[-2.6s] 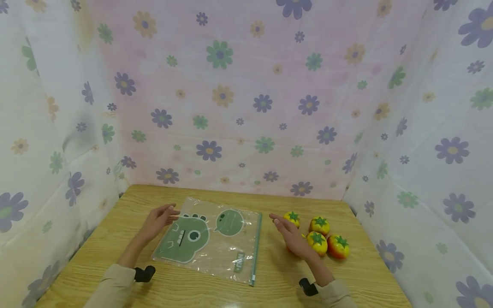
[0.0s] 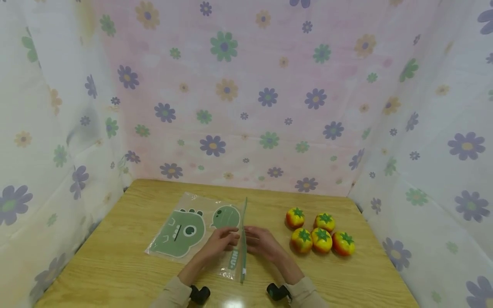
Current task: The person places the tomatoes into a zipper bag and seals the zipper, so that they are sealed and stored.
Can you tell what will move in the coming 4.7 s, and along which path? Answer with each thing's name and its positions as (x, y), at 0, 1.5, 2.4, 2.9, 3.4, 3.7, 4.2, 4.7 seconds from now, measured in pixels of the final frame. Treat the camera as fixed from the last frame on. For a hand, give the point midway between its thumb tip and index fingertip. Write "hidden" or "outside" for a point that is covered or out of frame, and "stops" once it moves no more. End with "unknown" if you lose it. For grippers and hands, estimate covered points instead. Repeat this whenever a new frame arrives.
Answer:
left hand: (241, 233) (240, 221) (236, 216) (234, 214) (222, 210) (213, 206) (203, 205) (204, 208)
right hand: (248, 230) (241, 227) (237, 216) (242, 216) (253, 217) (257, 218) (258, 221) (258, 222)

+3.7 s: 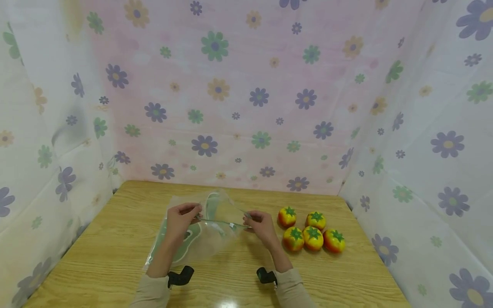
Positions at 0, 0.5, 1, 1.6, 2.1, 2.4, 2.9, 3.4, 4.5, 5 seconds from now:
yellow-red tomato with green top: (293, 239) (293, 239) (293, 239) (293, 239) (293, 239) (293, 239) (293, 239) (293, 239) (287, 240) (278, 239)
left hand: (205, 206) (195, 206) (196, 208) (213, 215) (222, 218) stops
right hand: (249, 217) (251, 220) (251, 221) (244, 222) (241, 221) (241, 221) (244, 219) (268, 214) (297, 233) (283, 237)

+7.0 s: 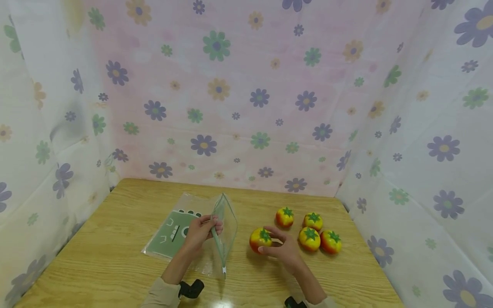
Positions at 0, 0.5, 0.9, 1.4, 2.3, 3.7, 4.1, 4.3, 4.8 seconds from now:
yellow-red tomato with green top: (260, 240) (256, 243) (250, 244) (237, 240) (238, 233) (236, 236) (234, 238) stops
right hand: (266, 238) (261, 240) (256, 241) (245, 239) (243, 231) (241, 235) (238, 237) (236, 238) (234, 238)

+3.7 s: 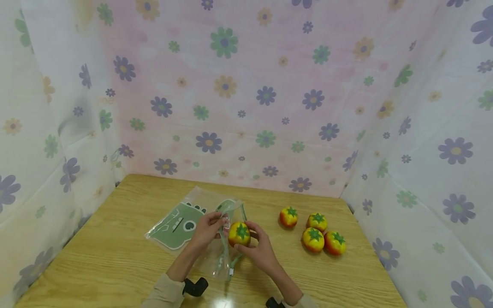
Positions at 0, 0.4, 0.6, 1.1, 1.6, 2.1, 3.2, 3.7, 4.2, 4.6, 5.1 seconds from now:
yellow-red tomato with green top: (240, 234) (238, 237) (237, 237) (235, 238) (232, 237) (229, 238) (224, 239) stops
right hand: (244, 234) (242, 235) (240, 236) (238, 236) (235, 237) (234, 237) (228, 236) (228, 235) (242, 225) (252, 219) (273, 209)

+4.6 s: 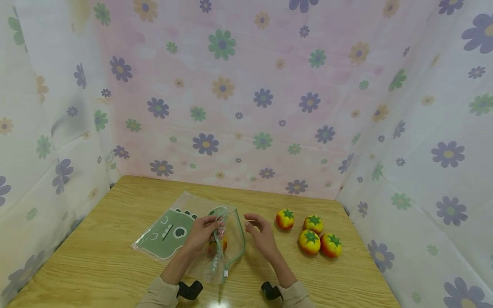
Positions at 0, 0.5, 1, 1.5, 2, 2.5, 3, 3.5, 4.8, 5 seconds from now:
yellow-red tomato with green top: (285, 220) (285, 220) (284, 219) (285, 218) (284, 218) (284, 218) (284, 219) (283, 219) (276, 223) (273, 224)
right hand: (249, 221) (270, 211) (288, 208) (292, 214) (290, 215) (290, 216) (291, 217) (290, 217) (282, 221) (279, 221)

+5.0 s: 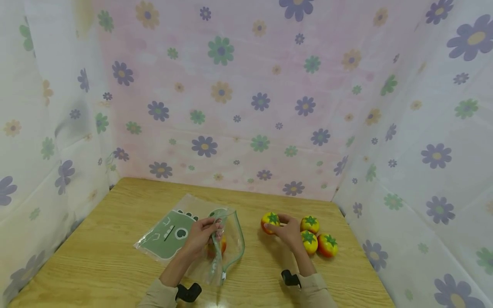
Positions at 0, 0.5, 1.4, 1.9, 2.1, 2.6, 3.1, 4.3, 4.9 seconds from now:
yellow-red tomato with green top: (270, 223) (263, 224) (245, 234) (237, 234) (236, 232) (233, 230) (233, 232) stops
right hand: (276, 221) (267, 222) (250, 232) (242, 232) (241, 230) (238, 229) (238, 230) (236, 232) (233, 231)

